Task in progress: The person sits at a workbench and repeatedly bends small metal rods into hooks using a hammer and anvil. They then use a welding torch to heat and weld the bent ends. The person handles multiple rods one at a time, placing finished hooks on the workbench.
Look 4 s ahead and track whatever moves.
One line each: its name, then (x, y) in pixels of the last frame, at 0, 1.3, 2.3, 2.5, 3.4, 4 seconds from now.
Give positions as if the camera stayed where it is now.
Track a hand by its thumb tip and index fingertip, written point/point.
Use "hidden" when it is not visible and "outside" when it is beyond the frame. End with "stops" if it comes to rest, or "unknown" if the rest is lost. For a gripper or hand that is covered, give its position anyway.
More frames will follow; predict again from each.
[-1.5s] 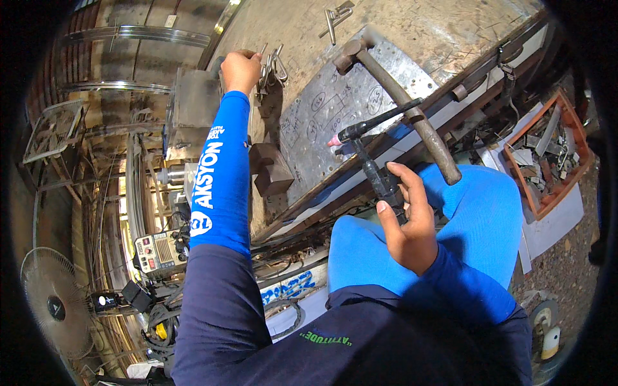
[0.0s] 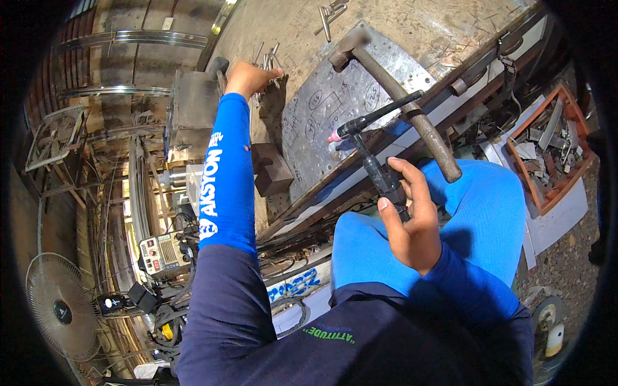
black TIG welding torch with pink nozzle: (371, 164) (376, 157) (364, 171) (364, 171) (361, 172) (365, 170)
bent steel rod hook: hidden (306, 161) (316, 170) stops
left hand: (280, 75)/(259, 85) (310, 132)/(303, 129) (316, 145)/(312, 143) stops
right hand: (387, 204)/(393, 164) (393, 196)/(402, 156) (381, 203)/(386, 170) stops

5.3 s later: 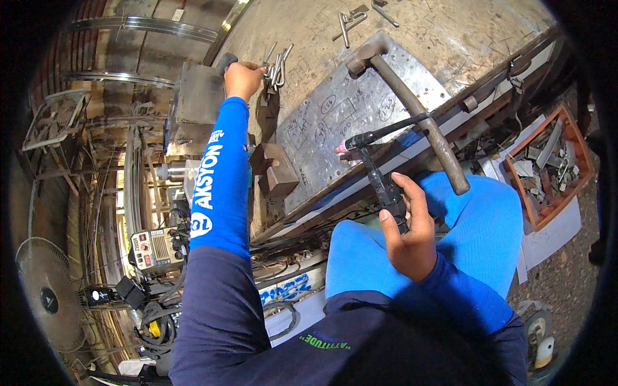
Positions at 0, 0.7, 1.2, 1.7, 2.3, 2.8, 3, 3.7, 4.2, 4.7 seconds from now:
black TIG welding torch with pink nozzle: (374, 175) (374, 175) (376, 175) (376, 174) (379, 173) (386, 171) (400, 163) (375, 175) stops
bent steel rod hook: hidden (266, 89) (262, 81) (319, 151) (323, 156) (322, 165) (324, 163) (328, 171) stops
left hand: (260, 69)/(255, 68) (269, 96)/(264, 100) (241, 80)/(241, 80) (313, 121)/(312, 116) (317, 128)/(308, 126) (319, 136)/(308, 135) (320, 134)/(308, 133) (326, 144)/(320, 141) stops
right hand: (388, 215)/(396, 179) (387, 215)/(394, 178) (388, 214)/(397, 175) (390, 215)/(397, 176) (390, 213)/(398, 175) (395, 208)/(407, 171) (406, 207)/(421, 169) (389, 210)/(397, 176) (386, 211)/(393, 178) (384, 212)/(394, 177)

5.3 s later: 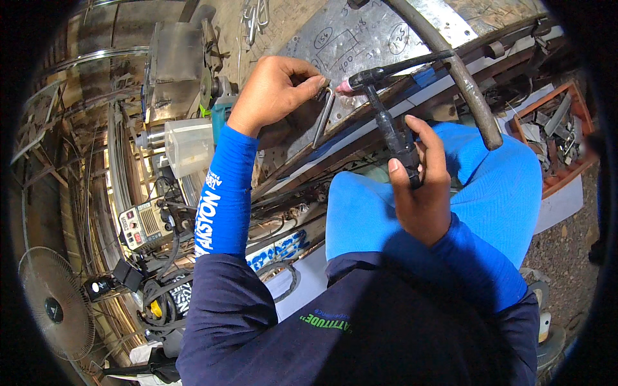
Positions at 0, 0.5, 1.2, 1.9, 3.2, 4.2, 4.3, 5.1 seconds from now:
bent steel rod hook: (325, 117) (316, 114) outside stops
bent steel rod hook: hidden hidden hidden (251, 19) (328, 108) (327, 115) (322, 120) (329, 109)
left hand: (320, 83)/(314, 82) (315, 81)/(312, 77) outside (255, 31)/(246, 34) (322, 76)/(316, 70) stops

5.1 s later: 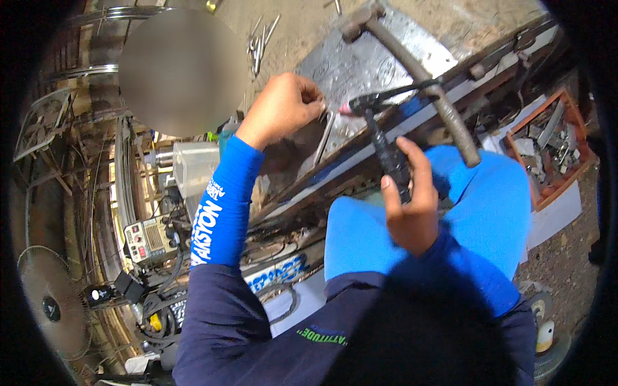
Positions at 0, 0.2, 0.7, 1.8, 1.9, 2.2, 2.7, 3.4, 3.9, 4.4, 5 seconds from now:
black TIG welding torch with pink nozzle: (380, 141) (380, 142) (379, 146) (379, 145) (378, 144) (385, 136) (391, 133) (382, 141) (387, 139) (382, 138) (543, 243)
bent steel rod hook: (324, 138) (331, 96) outside stops
bent steel rod hook: hidden hidden hidden (248, 71) (252, 69) (291, 98) (315, 129) (316, 131) (316, 129) (330, 136) (330, 113)
left hand: (320, 109)/(315, 101) (319, 93)/(316, 85) outside (226, 70)/(223, 67) (225, 69)/(223, 65) (287, 78)/(284, 72) (318, 102)/(310, 98) (314, 111)/(312, 104) (306, 112)/(304, 105) (323, 107)/(316, 107) (316, 89)/(318, 89)
right hand: (391, 182)/(402, 143) (390, 183)/(401, 144) (392, 183)/(402, 145) (391, 186)/(402, 144) (391, 185)/(402, 144) (396, 179)/(410, 137) (401, 176)/(419, 136) (396, 182)/(407, 144) (395, 182)/(414, 142) (396, 179)/(407, 141) (535, 277)/(545, 246)

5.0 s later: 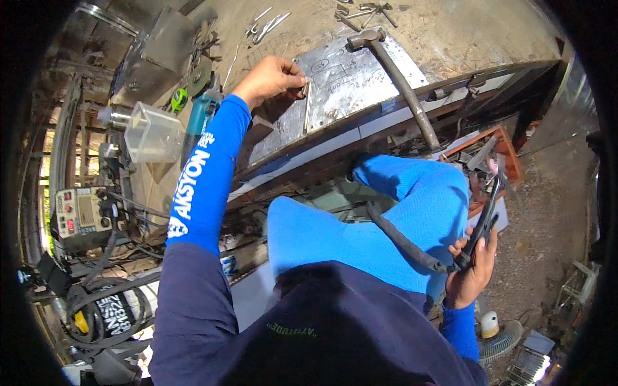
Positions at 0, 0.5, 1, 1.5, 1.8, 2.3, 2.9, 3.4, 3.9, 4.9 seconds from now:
ball-peen hammer: (403, 88) (403, 88) (397, 58) (409, 63) (360, 119) (270, 98) (242, 108) (255, 116) (269, 120) (250, 110)
bent steel rod hook: (308, 105) (246, 106) (253, 110) (250, 113) (260, 121) (265, 100) (270, 100) (270, 99) (271, 93) (265, 102)
left hand: (304, 81)/(303, 82) (218, 116)/(221, 116) (237, 124)/(242, 127) (245, 130)/(247, 133) (242, 133)/(243, 133) (258, 121)/(255, 127) (261, 119)/(259, 120) stops
right hand: (486, 236)/(487, 220) (482, 250)/(492, 243) (410, 81)/(433, 62) (424, 89)/(431, 85) (370, 143)/(372, 127) (316, 119)/(272, 83) (294, 128)/(242, 112) (301, 128)/(249, 114) (318, 131)/(262, 118) (285, 131)/(242, 110)

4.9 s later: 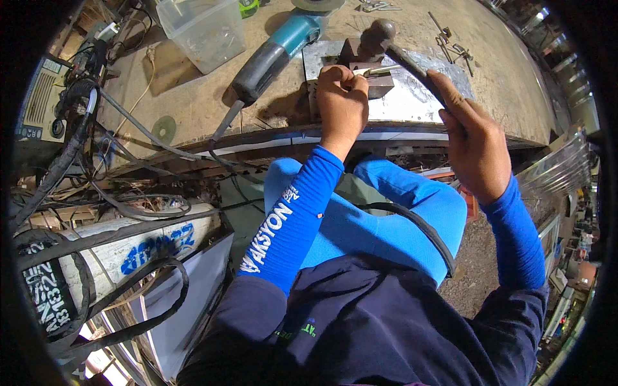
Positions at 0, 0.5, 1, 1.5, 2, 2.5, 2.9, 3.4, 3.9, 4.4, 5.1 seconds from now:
black TIG welding torch with pink nozzle: hidden hidden hidden hidden (501, 156) (447, 131) (455, 137) (447, 138) (432, 133) stops
ball-peen hammer: (423, 77) (466, 109) (468, 114) stops
bent steel rod hook: (380, 69) (379, 69) (367, 65) (335, 67) (377, 69) (387, 97) (381, 99) stops
left hand: (361, 80)/(355, 80) (349, 80)/(345, 83) (338, 76)/(337, 82) (321, 71)/(322, 75) (369, 47)/(362, 42) (405, 82)/(396, 73) (394, 86)/(387, 79) stops
right hand: (449, 118)/(433, 76) (473, 132)/(474, 115) (482, 198)/(487, 192) (436, 253)/(439, 261) (492, 165)/(491, 154) (438, 157)/(450, 141) (446, 165)/(465, 148) (440, 165)/(454, 147) (426, 164)/(440, 141) stops

